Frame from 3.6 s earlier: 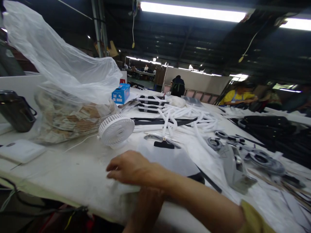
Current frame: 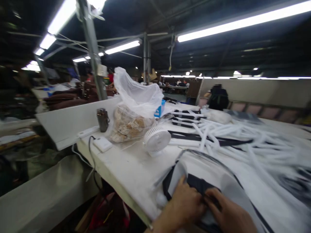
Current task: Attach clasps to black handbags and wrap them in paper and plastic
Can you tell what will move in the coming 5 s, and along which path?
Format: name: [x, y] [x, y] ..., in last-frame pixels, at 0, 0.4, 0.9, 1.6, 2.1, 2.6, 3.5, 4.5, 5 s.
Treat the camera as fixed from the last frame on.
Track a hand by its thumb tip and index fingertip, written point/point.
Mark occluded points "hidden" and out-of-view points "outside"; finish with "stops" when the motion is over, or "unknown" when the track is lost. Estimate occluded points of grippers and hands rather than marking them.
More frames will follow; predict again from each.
black handbag: [204, 197] [201, 197] [203, 199] [203, 199] [203, 203] [204, 202] [203, 203] [207, 207] [206, 203]
white wrapping paper sheet: [204, 206] [202, 205] [203, 207] [203, 209] [203, 212] [204, 210] [203, 210] [207, 214] [207, 212]
left hand: [202, 205]/[199, 202] [199, 198]/[199, 197] [191, 190]/[192, 196] [191, 190]/[192, 197] [192, 193]/[192, 199] [209, 231]/[208, 217] [206, 232]/[207, 216] outside/[212, 222] [206, 232]/[209, 216]
right hand: [206, 200]/[204, 200] [212, 197]/[207, 194] [209, 208]/[200, 203] [208, 211]/[203, 212] [207, 211]/[202, 210] [206, 210]/[200, 209] [209, 208]/[202, 211] [210, 205]/[208, 207] [211, 208]/[201, 199]

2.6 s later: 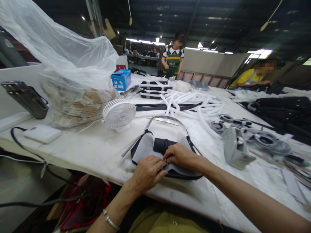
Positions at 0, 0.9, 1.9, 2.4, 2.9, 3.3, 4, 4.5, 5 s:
left hand: [167, 174]/[167, 166] [166, 175]/[167, 165] [166, 179]/[170, 167] [166, 175]/[169, 164] [165, 166]/[165, 171] [165, 160]/[165, 156] [162, 159]/[163, 159] stops
right hand: [167, 161]/[163, 162] [169, 159]/[164, 162] [170, 156]/[169, 159] [170, 158]/[163, 155] [169, 151]/[165, 147] [172, 151]/[168, 150] [169, 161]/[168, 163] [168, 159]/[168, 162] [169, 155]/[166, 156]

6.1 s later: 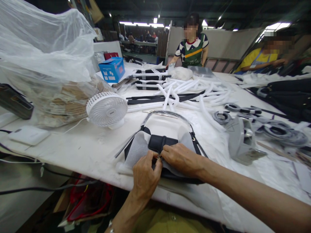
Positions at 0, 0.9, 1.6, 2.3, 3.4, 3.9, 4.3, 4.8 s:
black handbag: [163, 157] [163, 155] [162, 155] [164, 155] [162, 157] [158, 153] stops
white wrapping paper sheet: [163, 162] [163, 160] [162, 161] [164, 162] [162, 163] [158, 157] stops
left hand: [157, 158]/[158, 159] [157, 158]/[159, 159] [157, 158]/[158, 158] [157, 159]/[159, 156] [158, 158]/[159, 151] [159, 158]/[157, 149] unknown
right hand: [166, 157]/[166, 160] [166, 149]/[164, 151] [164, 155]/[166, 159] [163, 153]/[164, 154] [163, 153]/[163, 154] [163, 154]/[163, 153] stops

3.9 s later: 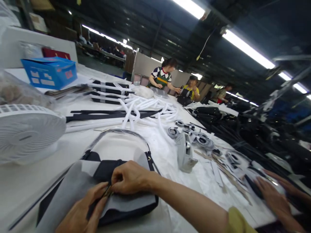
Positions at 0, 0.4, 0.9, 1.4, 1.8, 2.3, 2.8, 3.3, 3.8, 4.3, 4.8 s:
black handbag: [104, 191] [103, 191] [105, 191] [106, 190] [110, 192] [109, 192] [109, 190] [109, 190] [111, 195] [111, 196] [107, 197]
white wrapping paper sheet: [104, 197] [106, 197] [105, 199] [107, 197] [110, 201] [109, 200] [109, 200] [108, 198] [110, 203] [110, 202] [108, 202]
right hand: [112, 190]/[113, 188] [110, 194]/[111, 190] [110, 190]/[111, 187] [113, 188]/[111, 186] [113, 186]/[112, 189] [115, 183]/[112, 188] [114, 187]/[113, 192] [103, 204]/[101, 206] [116, 204]/[111, 206] [113, 209]/[111, 206] [108, 209]/[107, 207]

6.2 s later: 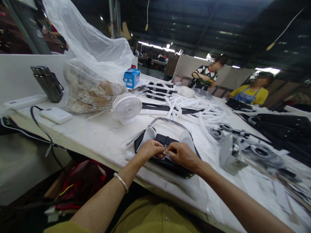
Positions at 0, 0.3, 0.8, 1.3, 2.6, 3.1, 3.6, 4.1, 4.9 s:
right hand: [170, 152]/[168, 153] [168, 152]/[166, 152] [166, 153]/[166, 154] [163, 152]/[163, 152] [167, 152]/[166, 152] [163, 151]/[164, 153] [167, 149]/[166, 149] [169, 142]/[168, 144] [168, 146]/[169, 151]

